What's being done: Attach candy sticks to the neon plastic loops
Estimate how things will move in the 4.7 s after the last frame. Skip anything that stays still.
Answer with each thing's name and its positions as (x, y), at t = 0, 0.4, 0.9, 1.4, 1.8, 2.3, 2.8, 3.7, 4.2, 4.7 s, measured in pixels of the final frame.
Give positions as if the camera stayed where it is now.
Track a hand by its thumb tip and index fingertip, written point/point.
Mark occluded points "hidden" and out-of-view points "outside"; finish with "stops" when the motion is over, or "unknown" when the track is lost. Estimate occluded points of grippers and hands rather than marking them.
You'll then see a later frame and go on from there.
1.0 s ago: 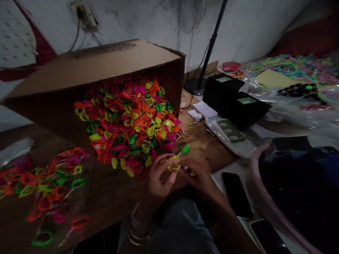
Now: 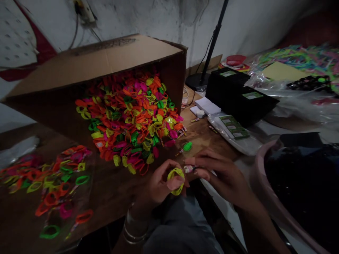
yellow plastic loop: (176, 181) hidden (161, 182) (82, 172) stops
wrapped candy stick: (189, 169) (192, 174) hidden hidden hidden (78, 183) (78, 183) (78, 183) (78, 183) hidden
pink plastic loop: hidden hidden hidden (128, 157) (164, 151) (172, 172) (174, 171) (174, 177) (162, 173) (93, 155)
wrapped candy stick: (179, 152) (179, 152) (179, 152) (178, 150) (181, 151) (191, 164) (188, 167) (182, 171) (178, 171) hidden
left hand: (183, 177)/(181, 173) (191, 183)/(187, 177) (168, 180)/(168, 183) (133, 157)/(135, 154) (164, 154)/(164, 153) (183, 181)/(178, 169) (187, 181)/(181, 171) (174, 167)/(176, 178) (172, 168)/(171, 175) (141, 150)/(138, 147)
right hand: (195, 171)/(184, 163) (199, 175)/(187, 169) (172, 182)/(164, 181) (179, 154)/(175, 156) (179, 152)/(182, 151) (191, 167)/(189, 161) (191, 170)/(187, 169) (183, 172)/(181, 171) (175, 173)/(177, 166) (175, 137)/(174, 133)

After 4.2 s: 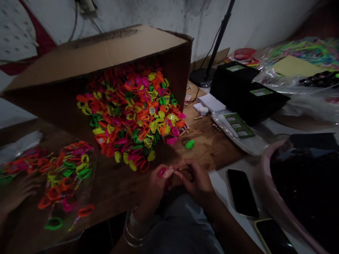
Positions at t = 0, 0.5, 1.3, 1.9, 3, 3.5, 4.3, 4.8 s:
pink plastic loop: (162, 173) (92, 152) stops
yellow plastic loop: hidden hidden (174, 159) (171, 169) (156, 167) (87, 165) stops
wrapped candy stick: hidden hidden (183, 156) (192, 154) (176, 159) (78, 175) stops
yellow plastic loop: (151, 155) (151, 155) (151, 155) (151, 155) (151, 155) (151, 155) (161, 156) (171, 163)
wrapped candy stick: hidden hidden hidden hidden hidden hidden (176, 151) (184, 157)
left hand: (173, 167)/(172, 173) (141, 146)/(139, 144) (171, 166)/(167, 160) (183, 172)/(180, 161) (156, 160)/(156, 163) (145, 152)/(143, 151) (162, 156)/(163, 152) (175, 166)/(174, 154)
right hand: (176, 172)/(178, 165) (177, 134)/(175, 130) (176, 163)/(171, 152) (189, 158)/(186, 152) (180, 160)/(182, 152) (166, 136)/(169, 134) (172, 148)/(171, 148) (184, 159)/(183, 156)

